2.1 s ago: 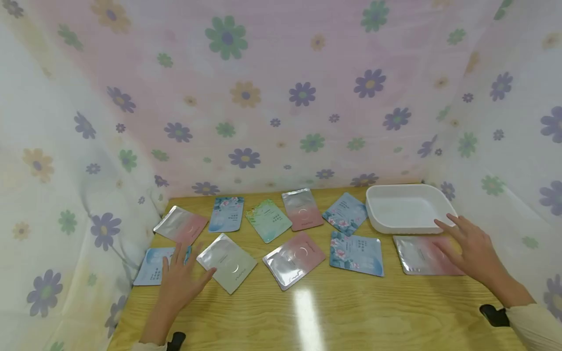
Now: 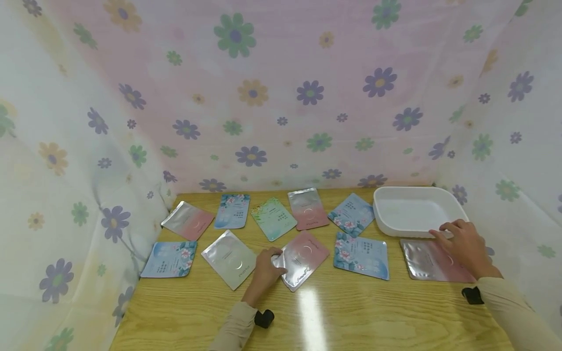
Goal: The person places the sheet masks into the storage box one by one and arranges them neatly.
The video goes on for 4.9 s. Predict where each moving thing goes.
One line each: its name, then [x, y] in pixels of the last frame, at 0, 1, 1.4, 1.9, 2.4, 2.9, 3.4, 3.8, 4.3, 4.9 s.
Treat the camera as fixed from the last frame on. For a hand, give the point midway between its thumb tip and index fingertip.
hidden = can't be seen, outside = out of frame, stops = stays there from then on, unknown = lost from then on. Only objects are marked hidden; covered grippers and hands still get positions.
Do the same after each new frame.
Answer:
pink and silver sheet mask packet: [300, 260] [306, 258] [307, 254] [325, 242] [349, 227] [376, 210] [403, 203] [402, 207] [399, 210] [412, 216]
left hand: [290, 262] [299, 252] [302, 243] [318, 231] [345, 215] [371, 197] [398, 190] [403, 194] [392, 196] [400, 205]

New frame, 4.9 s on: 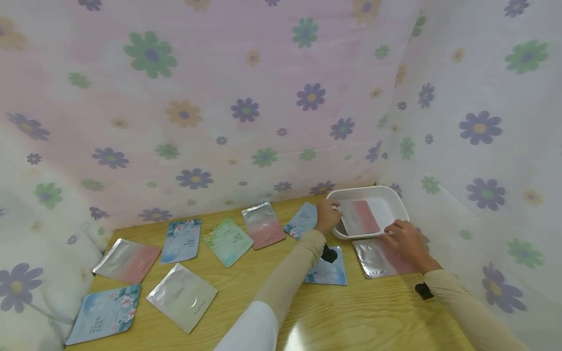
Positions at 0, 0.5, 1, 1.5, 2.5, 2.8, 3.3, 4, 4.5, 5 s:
pink and silver sheet mask packet: [385, 256] [385, 256] [385, 256] [385, 256] [385, 256] [386, 256] [387, 260] [382, 262] [372, 262] [363, 263]
left hand: [347, 208] [346, 211] [349, 215] [348, 236] [363, 256] [365, 255] [367, 255] [363, 255] [353, 252] [345, 258]

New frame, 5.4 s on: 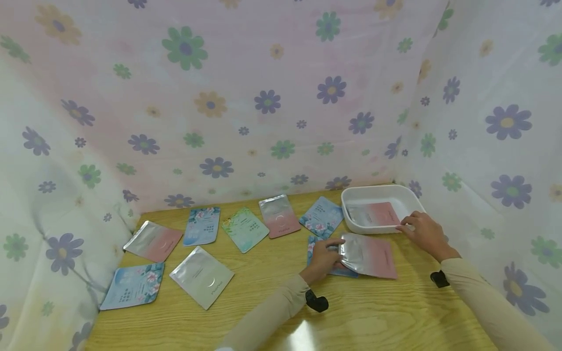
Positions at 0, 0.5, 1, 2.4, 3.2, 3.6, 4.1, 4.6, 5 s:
pink and silver sheet mask packet: [367, 256] [366, 240] [371, 222] [379, 210] [378, 219] stops
left hand: [350, 250] [344, 236] [347, 219] [364, 205] [368, 213] [367, 215] [360, 220] [343, 226] [326, 231]
right hand: [405, 230] [405, 230] [410, 229] [411, 238] stops

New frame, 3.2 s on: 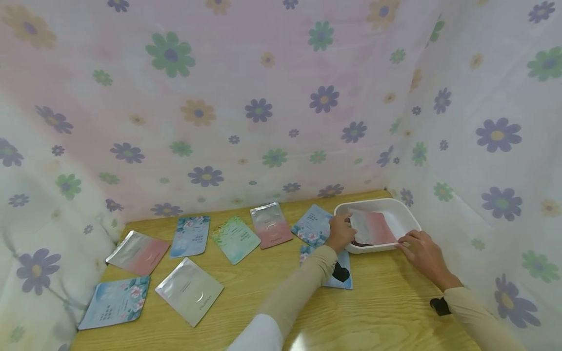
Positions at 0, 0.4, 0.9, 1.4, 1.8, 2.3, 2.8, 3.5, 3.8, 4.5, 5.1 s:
pink and silver sheet mask packet: [371, 227] [371, 231] [368, 242] stops
blue floral sheet mask packet: [332, 270] [332, 270] [332, 270] [332, 270] [332, 270] [332, 270] [325, 271] [328, 273] [327, 276] [317, 270] [312, 266]
left hand: [360, 222] [359, 224] [353, 230] [335, 236] [319, 241] [310, 254] [315, 258] [317, 262] [318, 262] [307, 255] [303, 252]

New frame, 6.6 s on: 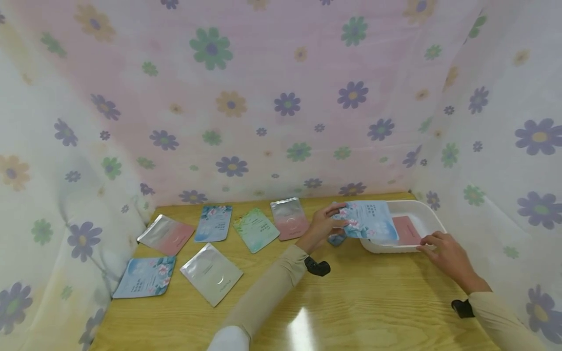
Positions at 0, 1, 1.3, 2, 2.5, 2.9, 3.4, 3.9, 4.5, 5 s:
blue floral sheet mask packet: [368, 220] [388, 221] [389, 223] [393, 227] stops
left hand: [354, 212] [381, 213] [385, 214] [389, 216] [385, 221] [384, 231] [394, 229] [384, 225] [358, 219] [340, 217]

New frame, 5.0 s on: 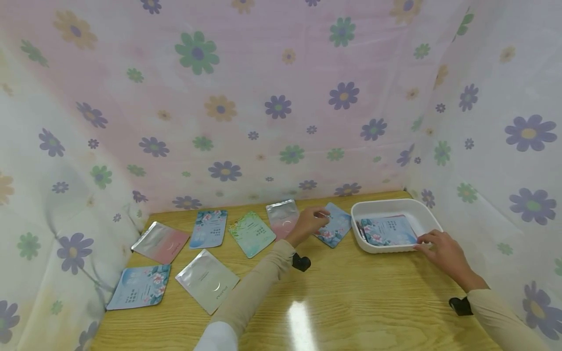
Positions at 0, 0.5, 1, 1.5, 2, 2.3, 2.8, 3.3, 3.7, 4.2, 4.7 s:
left hand: [336, 218] [320, 220] [318, 224] [322, 228] [323, 229] [321, 226] [325, 226] [329, 221] [330, 219] [327, 219] [325, 217]

